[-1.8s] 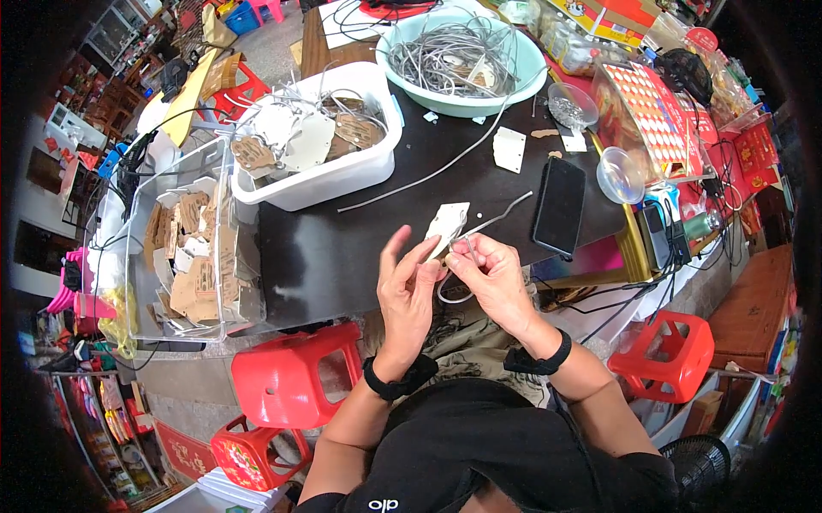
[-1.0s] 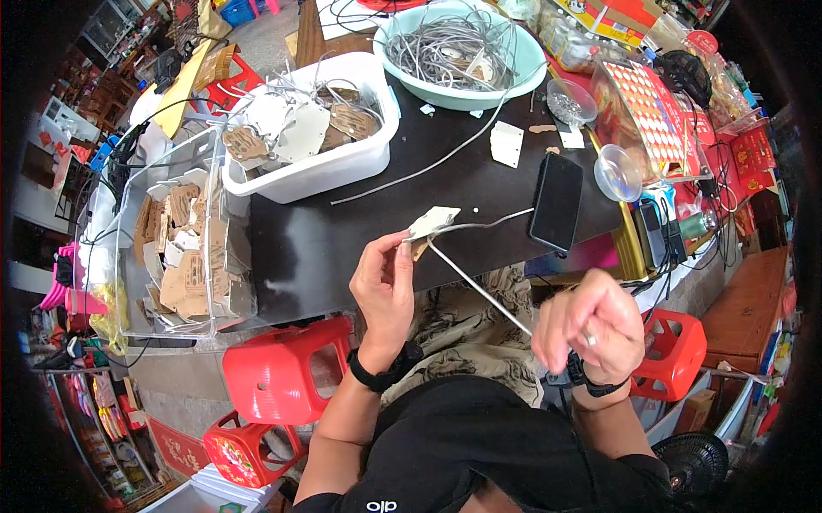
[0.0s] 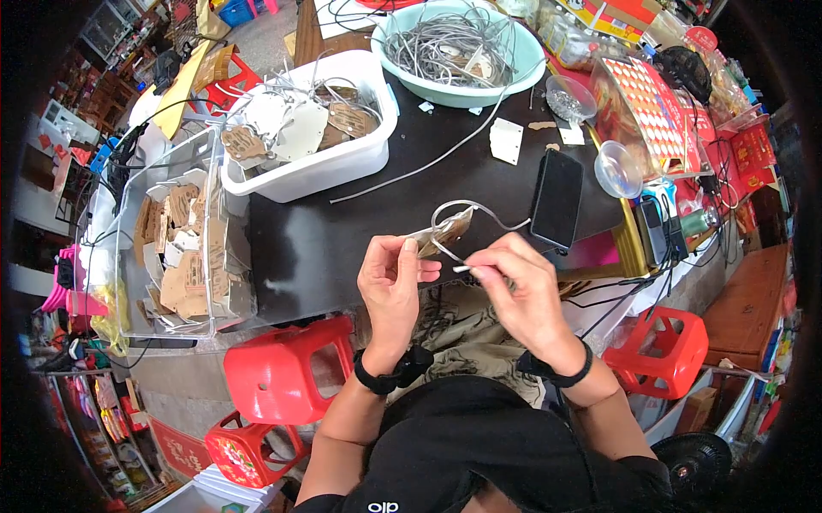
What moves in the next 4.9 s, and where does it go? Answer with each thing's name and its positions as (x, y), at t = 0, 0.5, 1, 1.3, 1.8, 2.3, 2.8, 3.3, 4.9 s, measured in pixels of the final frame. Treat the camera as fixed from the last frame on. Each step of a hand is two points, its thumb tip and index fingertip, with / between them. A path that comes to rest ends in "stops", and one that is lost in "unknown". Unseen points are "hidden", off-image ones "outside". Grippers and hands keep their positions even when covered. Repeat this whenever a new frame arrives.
white and brown perforated card piece: (442, 233) (447, 234) (447, 240) (452, 234) (451, 232) (448, 225) (430, 221) (451, 241) (463, 265)
gray shoelace: (439, 210) (442, 200) (458, 233) (452, 200) (453, 196) (478, 199) (445, 245) (439, 214) (467, 253)
left hand: (410, 242)/(413, 245) (419, 246)/(422, 245) (425, 248)/(422, 243) (435, 249)/(434, 245) (436, 253)/(431, 247) (443, 258)/(444, 245) (412, 242)/(413, 236) (415, 235)/(414, 235) (432, 254)/(427, 254)
right hand: (480, 269)/(477, 262) (462, 260)/(466, 258) (541, 234)/(540, 230) (457, 257)/(463, 258) (455, 250)/(463, 252) (458, 248)/(463, 240) (507, 318)/(508, 328) (530, 233)/(503, 246) (460, 230)/(454, 229)

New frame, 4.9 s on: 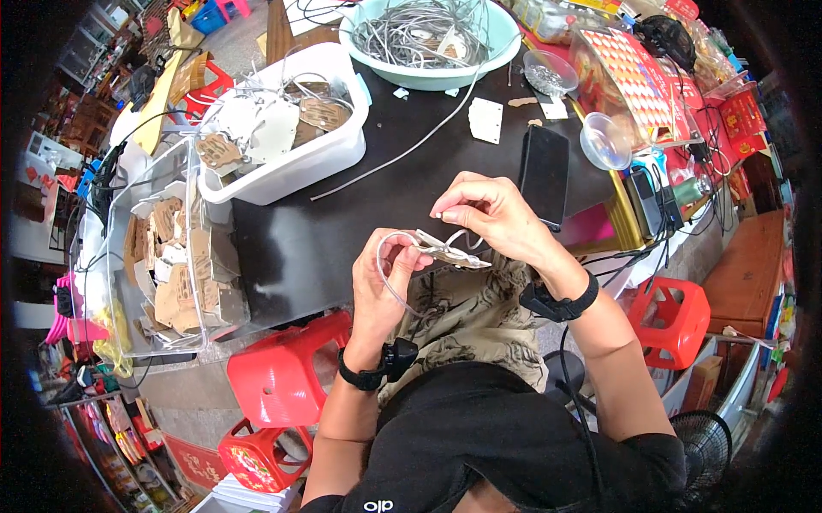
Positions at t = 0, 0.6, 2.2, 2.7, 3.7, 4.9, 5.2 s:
gray shoelace: (452, 239) (450, 225) (423, 237) (421, 237) (426, 248) (431, 262) (430, 263)
left hand: (417, 243)/(411, 243) (411, 241)/(409, 241) (423, 245)/(424, 241) (423, 244)/(431, 242) (432, 243)/(436, 233) (425, 238)/(430, 241) (425, 237)/(432, 239)
right hand: (442, 215)/(437, 215) (465, 192)/(457, 188) (446, 230)/(437, 227) (447, 229)/(439, 228) (454, 220)/(454, 214) (456, 224)/(454, 221) (451, 229)/(450, 225)

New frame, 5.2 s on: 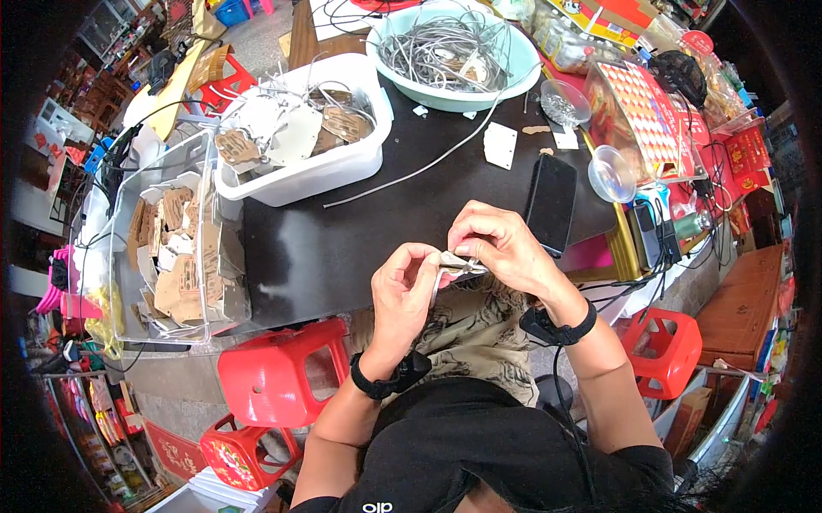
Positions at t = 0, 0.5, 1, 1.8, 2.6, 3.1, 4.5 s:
white and brown perforated card piece: (460, 265) (459, 267) (458, 265) (444, 260) (447, 265) (442, 259) (433, 231)
gray shoelace: (437, 280) (438, 277) (439, 277) (438, 275) (450, 281) (439, 261) (452, 234)
left hand: (434, 254)/(440, 256) (432, 255)/(436, 258) (433, 255)/(435, 259) (429, 255)/(430, 261) (435, 254)/(438, 258) (428, 248)/(431, 253) (410, 235)/(403, 208)
right hand: (460, 248)/(459, 244) (454, 249)/(451, 249) (457, 249)/(453, 246) (456, 253)/(448, 243) (459, 260)/(457, 252) (449, 252)/(449, 245) (453, 275)/(465, 274)

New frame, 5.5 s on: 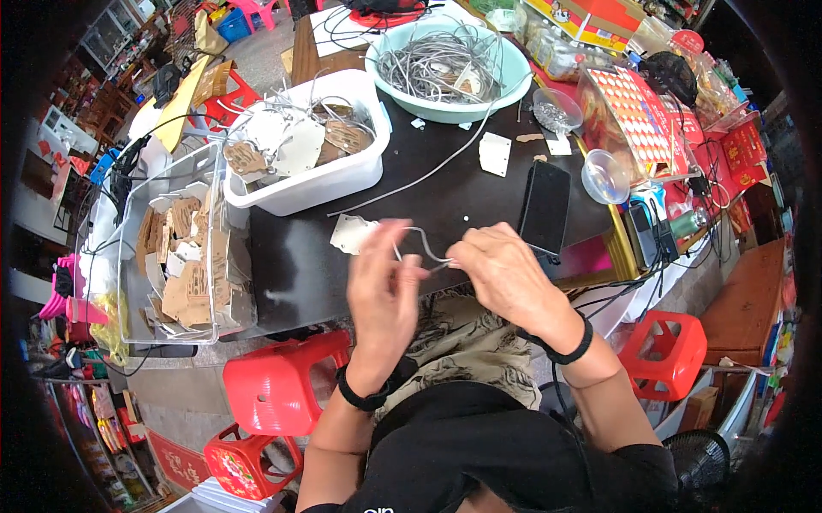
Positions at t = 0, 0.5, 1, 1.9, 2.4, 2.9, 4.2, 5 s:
white and brown perforated card piece: (355, 235) (355, 235) (355, 235) (412, 249) (380, 258) (357, 252) (399, 275) (377, 254)
gray shoelace: (425, 244) (445, 225) (448, 231) (473, 247) (453, 296) (425, 312) (429, 315) (421, 320)
left hand: (403, 258)/(396, 229) (435, 233)/(447, 233) (444, 235)/(456, 240) (416, 258)/(390, 230) (352, 241)/(363, 236) (333, 232)/(347, 234) (384, 236)/(394, 242) (352, 224)/(368, 231)
right hand: (470, 264)/(466, 259) (464, 218)/(453, 210) (457, 224)/(445, 217) (537, 211)/(517, 210) (599, 274)/(583, 286) (540, 351)/(526, 371) (409, 267)/(408, 268) (432, 264)/(423, 259)

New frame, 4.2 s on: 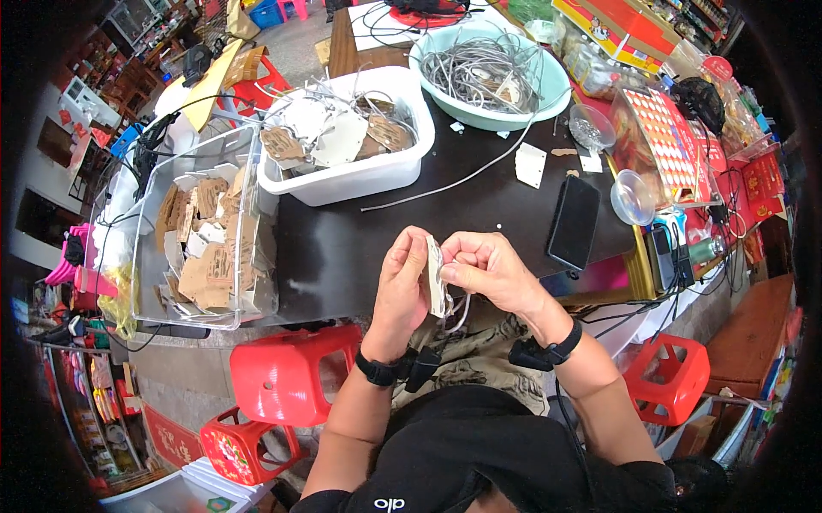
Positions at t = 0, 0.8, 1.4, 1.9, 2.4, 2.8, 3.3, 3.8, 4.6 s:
white and brown perforated card piece: (435, 276) (414, 253) (422, 256) (389, 247) (384, 243) (374, 236) (373, 235) (396, 242) (406, 245)
gray shoelace: (460, 318) (450, 322) (450, 316) (448, 305) (444, 296) (427, 296) (425, 312) (430, 310) (438, 283)
left hand: (420, 236)/(430, 242) (388, 221)/(403, 229) (393, 223)/(408, 231) (363, 221)/(376, 226) (358, 220)/(371, 226) (351, 215)/(361, 216) (354, 202)/(361, 208) (366, 215)/(379, 217) (383, 219)/(395, 221)
right hand: (444, 268)/(443, 270) (467, 268)/(457, 262) (442, 273)/(445, 276) (486, 252)/(470, 252) (492, 244)/(476, 250) (522, 347)/(503, 360) (501, 360)/(485, 371) (423, 280)/(419, 290) (437, 294)/(444, 295)

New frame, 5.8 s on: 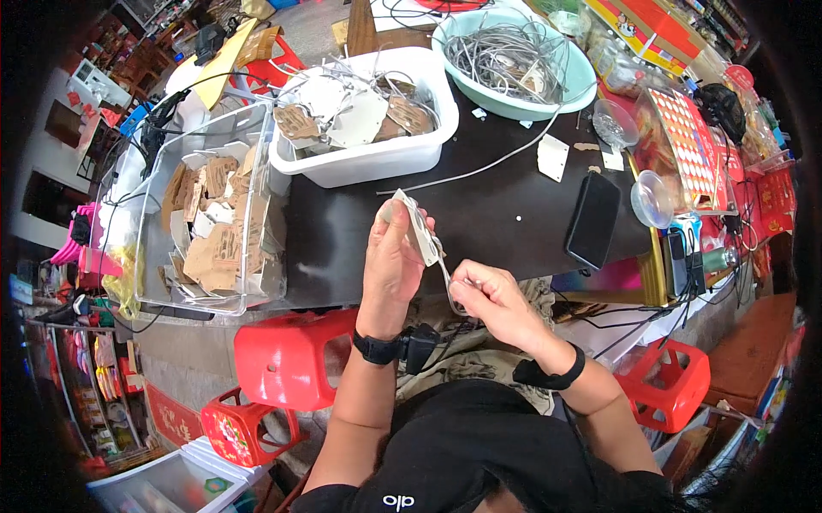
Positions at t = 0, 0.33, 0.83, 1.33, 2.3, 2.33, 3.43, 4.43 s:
white and brown perforated card piece: (417, 228) (422, 229) (427, 227) (427, 235) (454, 303) (450, 305) (444, 329) (446, 318)
gray shoelace: (451, 292) (442, 291) (452, 280) (447, 284) (513, 267) (513, 264) (530, 241) (531, 240)
left hand: (393, 205)/(407, 205) (402, 202)/(415, 204) (402, 202)/(413, 203) (408, 206)/(420, 209) (466, 267)/(471, 279) (462, 264)/(469, 277) (469, 296)/(464, 308) (462, 296)/(458, 303)
right hand: (450, 286)/(452, 297) (451, 302)/(457, 309) (442, 291)/(452, 293) (453, 303)/(465, 307) (559, 209)/(544, 211) (568, 201)/(552, 205) (597, 171)/(589, 166) (600, 179)/(605, 185)

